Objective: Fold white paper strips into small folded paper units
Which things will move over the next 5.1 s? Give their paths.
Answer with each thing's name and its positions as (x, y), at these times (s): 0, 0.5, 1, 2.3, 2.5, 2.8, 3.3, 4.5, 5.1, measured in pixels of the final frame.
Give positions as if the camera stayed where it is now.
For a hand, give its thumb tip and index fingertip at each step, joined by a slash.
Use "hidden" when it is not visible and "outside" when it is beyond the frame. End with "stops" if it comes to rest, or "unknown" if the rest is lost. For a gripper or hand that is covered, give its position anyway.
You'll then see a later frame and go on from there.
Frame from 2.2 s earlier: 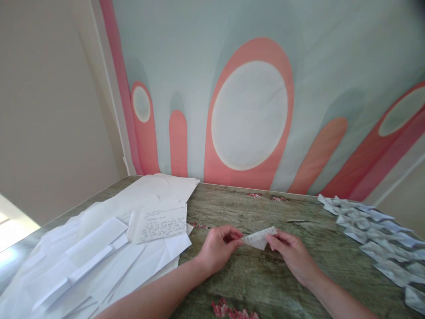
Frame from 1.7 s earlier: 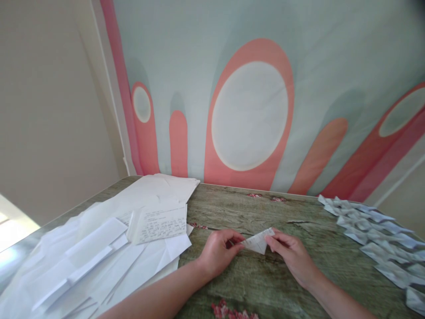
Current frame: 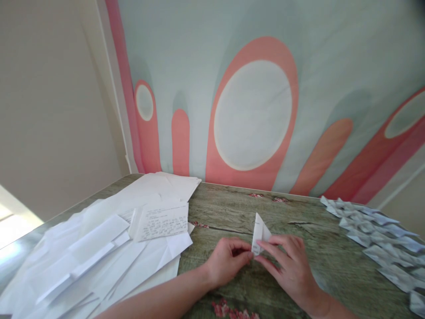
small folded white paper with handwriting: (260, 233) (265, 239) (264, 241) (257, 235) (258, 236) (257, 239) (263, 254) (259, 267) (254, 244)
left hand: (255, 257)/(260, 257) (255, 257)/(261, 261) (258, 266)/(253, 261) (253, 259)/(251, 247) (255, 259)/(251, 248) (256, 260)/(253, 255) (256, 272)/(256, 267) (260, 263)/(260, 266) (254, 251)/(256, 249)
right hand: (261, 255)/(258, 244) (259, 254)/(267, 223) (257, 256)/(260, 229) (258, 250)/(256, 234) (256, 252)/(256, 233) (256, 256)/(255, 238) (271, 235)/(261, 237) (260, 247)/(257, 252) (254, 256)/(252, 244)

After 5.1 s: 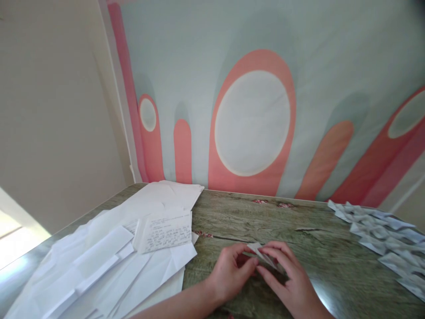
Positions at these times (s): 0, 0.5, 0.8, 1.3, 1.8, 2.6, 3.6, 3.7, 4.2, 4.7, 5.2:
small folded white paper with handwriting: (260, 254) (257, 250) (255, 251) (255, 250) (254, 250) (248, 241) (250, 246) (251, 246) (258, 253) (267, 273) (265, 277)
left hand: (261, 262)/(263, 260) (259, 262)/(258, 254) (258, 262)/(249, 248) (258, 261)/(253, 240) (252, 251)/(251, 242) (242, 235)/(240, 232) (250, 247)/(248, 237) (250, 246)/(249, 237) (253, 255)/(258, 243) (257, 266)/(270, 253) (255, 269)/(271, 256)

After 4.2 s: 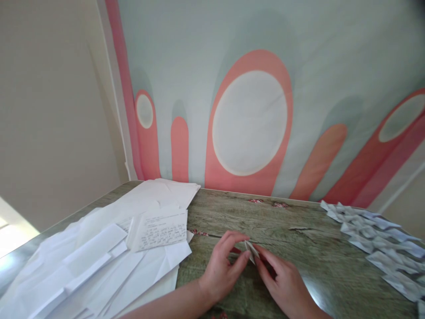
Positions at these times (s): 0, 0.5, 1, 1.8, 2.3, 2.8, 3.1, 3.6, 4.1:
small folded white paper with handwriting: (252, 252) (260, 271) (258, 275) (256, 267) (257, 262) (257, 257) stops
left hand: (247, 253)/(252, 241) (250, 264)/(264, 251) (249, 267)/(264, 255) (247, 277)/(256, 263) (253, 278)/(256, 258) (258, 285)/(256, 252) (258, 286)/(256, 252) (261, 295)/(263, 259) (261, 296)/(262, 258)
right hand: (259, 262)/(251, 248) (260, 260)/(251, 256) (262, 265)/(251, 260) (264, 292)/(250, 256) (275, 267)/(256, 245) (267, 255)/(256, 246) (263, 257)/(254, 249) (266, 256)/(256, 247) (270, 262)/(258, 255)

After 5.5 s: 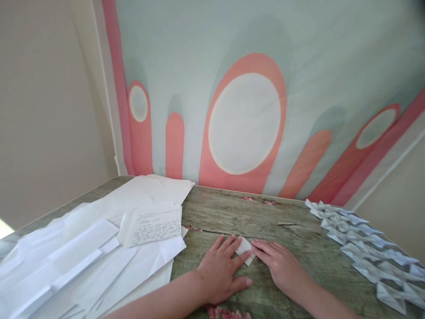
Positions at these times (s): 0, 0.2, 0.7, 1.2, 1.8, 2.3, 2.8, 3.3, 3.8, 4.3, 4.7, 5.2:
left hand: (252, 287)/(253, 252) (252, 286)/(252, 252) (253, 288)/(253, 253) (254, 287)/(254, 253) (254, 288)/(255, 252) (255, 290)/(256, 255) (254, 289)/(250, 247) (253, 289)/(241, 247) (250, 280)/(241, 248) (242, 261)/(240, 252) (244, 262)/(244, 261) (242, 254)/(245, 253)
right hand: (265, 257)/(252, 250) (266, 260)/(253, 251) (274, 257)/(255, 248) (268, 256)/(253, 253) (262, 255)/(246, 244) (260, 252)/(245, 241) (267, 258)/(250, 249) (270, 260)/(250, 249) (260, 262)/(252, 253) (260, 260)/(253, 259) stops

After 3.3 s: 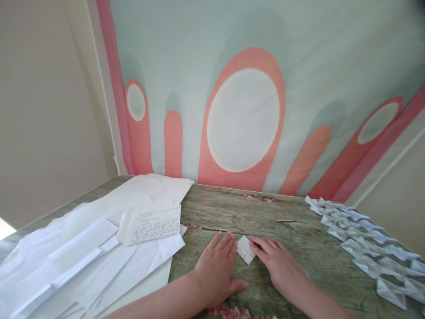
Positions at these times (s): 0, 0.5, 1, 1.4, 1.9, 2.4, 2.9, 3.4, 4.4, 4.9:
small folded white paper with handwriting: (246, 250) (246, 250) (244, 250) (245, 251) (246, 254) (245, 253) (245, 254) (245, 254) (243, 253) (244, 264)
left hand: (251, 285)/(240, 244) (248, 276)/(239, 244) (241, 258)/(239, 249) (242, 258)/(242, 257) (240, 251)/(243, 250) (240, 247)/(242, 244) (238, 246)/(238, 244) (239, 246)/(239, 248) (236, 245)/(238, 249) (238, 255)/(236, 263)
right hand: (268, 256)/(249, 245) (258, 258)/(250, 250) (258, 257)/(251, 255) (258, 259)/(250, 257) (257, 254)/(252, 257) (256, 249)/(257, 258) (255, 248)/(258, 255) (254, 247)/(260, 256) (253, 246)/(256, 250) (254, 278)/(240, 262)

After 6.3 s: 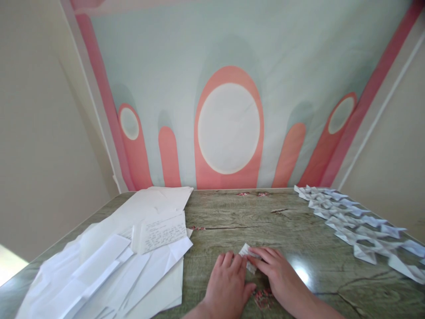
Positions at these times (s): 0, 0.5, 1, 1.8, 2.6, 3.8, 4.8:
left hand: (256, 287)/(249, 259) (257, 287)/(249, 258) (257, 289)/(249, 260) (257, 289)/(247, 258) (250, 278)/(242, 264) (244, 271)/(241, 265) (237, 253)/(236, 258)
right hand: (260, 270)/(245, 258) (268, 266)/(249, 258) (274, 267)/(259, 261) (260, 271)/(246, 259) (256, 269)/(245, 260) (258, 257)/(261, 257) (265, 286)/(257, 281)

